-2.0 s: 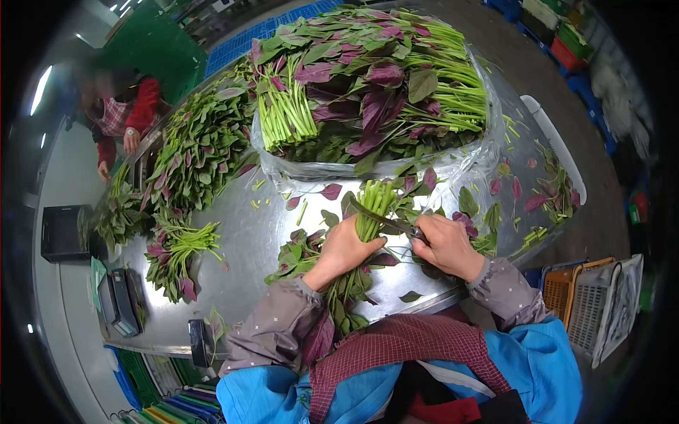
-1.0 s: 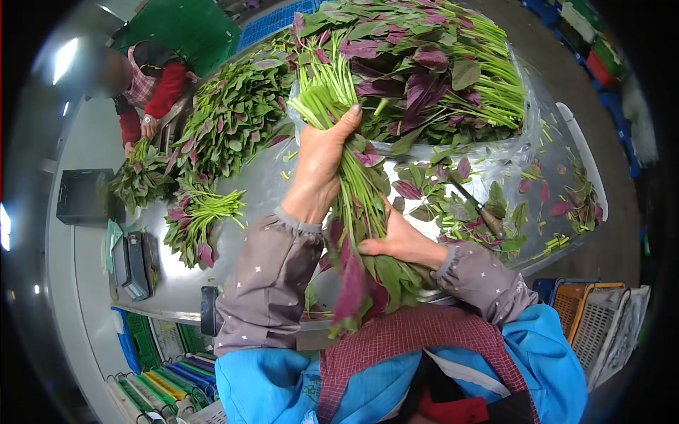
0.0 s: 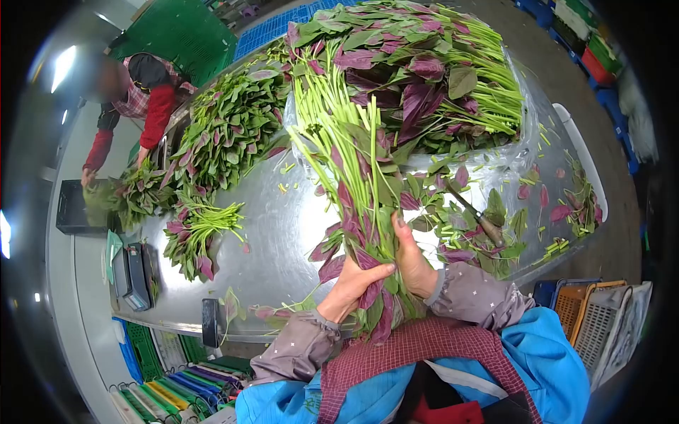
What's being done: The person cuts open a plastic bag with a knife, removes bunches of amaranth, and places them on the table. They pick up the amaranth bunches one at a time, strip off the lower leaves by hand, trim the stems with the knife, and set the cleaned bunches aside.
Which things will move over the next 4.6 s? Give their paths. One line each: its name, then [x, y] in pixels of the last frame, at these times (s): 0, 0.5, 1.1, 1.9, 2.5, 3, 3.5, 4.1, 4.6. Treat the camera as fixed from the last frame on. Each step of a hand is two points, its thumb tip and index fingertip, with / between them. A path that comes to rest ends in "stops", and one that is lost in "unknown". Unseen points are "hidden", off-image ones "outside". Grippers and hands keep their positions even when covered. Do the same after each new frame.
amaranth bunch: [363, 212] [332, 220] [329, 240] [349, 229] [357, 233] [354, 246] [343, 261] [341, 225] [345, 231]
left hand: [394, 267]/[381, 236] [307, 256]/[301, 222] [295, 264]/[297, 229] [323, 262]/[299, 230] [310, 264]/[314, 231] [309, 262]/[323, 237] [296, 272]/[301, 242] [320, 280]/[304, 243] [307, 271]/[292, 233]
right hand: [398, 216]/[369, 209] [375, 314]/[366, 300] [430, 223]/[423, 215] [483, 160]/[474, 161] [477, 162]/[473, 168] [439, 176]/[439, 172] [429, 190]/[431, 200] [369, 234]/[363, 221] [421, 185]/[415, 171]

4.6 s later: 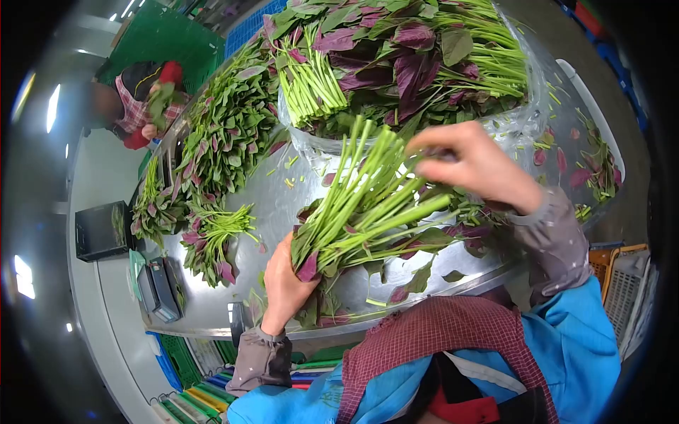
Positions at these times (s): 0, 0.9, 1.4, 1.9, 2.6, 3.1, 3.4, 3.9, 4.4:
amaranth bunch: [352, 223] [370, 228] [339, 242] [343, 254] [341, 256] [321, 262] [326, 265] [341, 283] [357, 287]
left hand: [319, 269]/[298, 232] [341, 281]/[327, 228] [332, 294]/[323, 254] [343, 306]/[338, 261] [334, 310]/[331, 272] [314, 325]/[320, 294] [311, 334]/[319, 300] [317, 351]/[337, 318] [328, 359]/[345, 312]
right hand: [422, 169]/[414, 153] [408, 230]/[410, 227] [502, 151]/[495, 126] [392, 205]/[388, 205] [404, 181]/[405, 165] [445, 173]/[441, 179] [375, 287]/[359, 268] [497, 152]/[496, 125] [429, 200]/[421, 175]

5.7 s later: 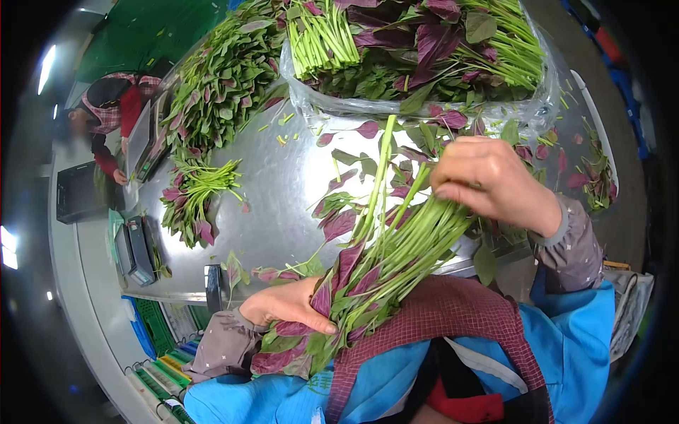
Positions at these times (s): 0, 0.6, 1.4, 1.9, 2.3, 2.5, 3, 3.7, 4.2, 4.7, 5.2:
amaranth bunch: [377, 260] [372, 263] [375, 260] [374, 272] [383, 265] [383, 283] [353, 276] [319, 205] [332, 207] [272, 235] [177, 235]
left hand: [317, 345]/[357, 279] [336, 330]/[351, 274] [337, 328]/[349, 273] [335, 324]/[359, 276] [336, 324]/[358, 281] [345, 337]/[376, 285] [303, 234]/[323, 221] [366, 253]/[378, 238] [358, 259]/[373, 250] [285, 271]/[294, 254] [191, 250]/[200, 243]
right hand: [439, 196]/[449, 189] [428, 246]/[421, 231] [451, 166]/[455, 160] [402, 216]/[399, 206] [463, 112]/[459, 81] [391, 252]/[374, 224] [448, 306]/[427, 281] [377, 285]/[362, 238] [378, 248]/[376, 245] [394, 222]/[392, 196] [347, 91]/[347, 82]

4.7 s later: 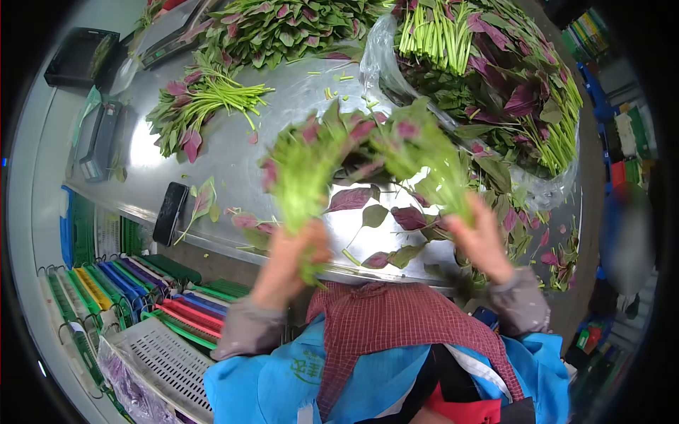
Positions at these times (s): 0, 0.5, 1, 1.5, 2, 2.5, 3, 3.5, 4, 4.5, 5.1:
amaranth bunch: [313, 175] [209, 113] [299, 124] [337, 173] [320, 158] [209, 145] [337, 178] [335, 174] [339, 174] [338, 173] [330, 175]
left hand: [313, 220]/[323, 206] [199, 146]/[212, 145] [321, 193]/[329, 191] [368, 227]/[375, 221] [359, 223]/[365, 216] [257, 177]/[261, 169] [378, 227]/[380, 220] [384, 233]/[384, 218] stops
right hand: [447, 217]/[448, 195] [503, 100]/[491, 91] [384, 177]/[379, 178] [383, 234]/[378, 221] [400, 216]/[395, 216] [461, 145]/[463, 147] [381, 239]/[389, 224] [385, 207]/[385, 209] [387, 207]/[392, 209] [385, 188]/[384, 194] [371, 207]/[381, 203]

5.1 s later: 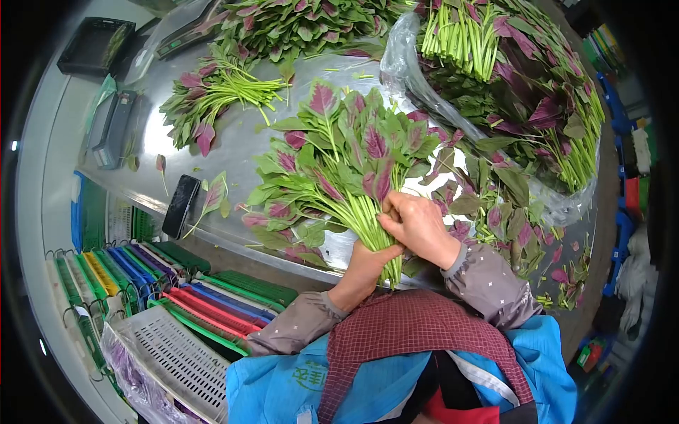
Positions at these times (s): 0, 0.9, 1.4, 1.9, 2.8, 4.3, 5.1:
amaranth bunch: [345, 178] [380, 173] [378, 180] [375, 182] [393, 189] [379, 189] [381, 182]
left hand: [400, 245]/[395, 228] [404, 257]/[405, 239] [400, 243]/[411, 243] [408, 249]/[408, 247] [410, 248]/[415, 244] [413, 257]/[412, 246] [416, 245]/[417, 235]
right hand: [385, 215]/[395, 212] [403, 219]/[393, 222] [410, 224]/[399, 232] [463, 231]/[448, 223] [433, 215]/[413, 220] [428, 197]/[424, 205] [463, 254]/[475, 215]

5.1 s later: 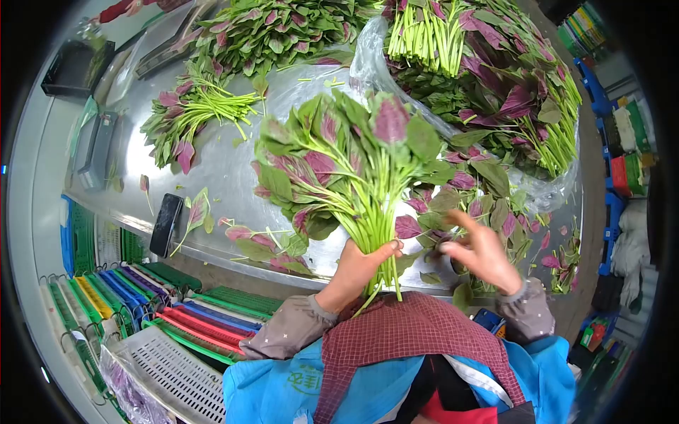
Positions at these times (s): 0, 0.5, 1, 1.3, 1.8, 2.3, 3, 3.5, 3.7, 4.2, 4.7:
amaranth bunch: [355, 185] [359, 196] [352, 193] [347, 193] [343, 191] [342, 194] [341, 196] [340, 198] [344, 196] [353, 166] [355, 190]
left hand: [396, 245]/[396, 235] [358, 239]/[385, 233] [361, 236]/[391, 233] [386, 257]/[390, 238] [383, 261]/[389, 244] [354, 244]/[380, 244] [386, 253]/[389, 252] [387, 264]/[391, 247] [385, 264]/[389, 246] [380, 243]/[375, 227] [374, 241]/[372, 227]
right hand: [444, 249]/[453, 210] [395, 210]/[376, 219] [401, 214]/[399, 225] [390, 222]/[402, 220] [356, 206]/[361, 207] [369, 232]/[369, 238] [348, 219]/[355, 210] [386, 245]/[387, 252] [436, 259]/[441, 266] [366, 216]/[358, 217] [371, 231]/[365, 221]

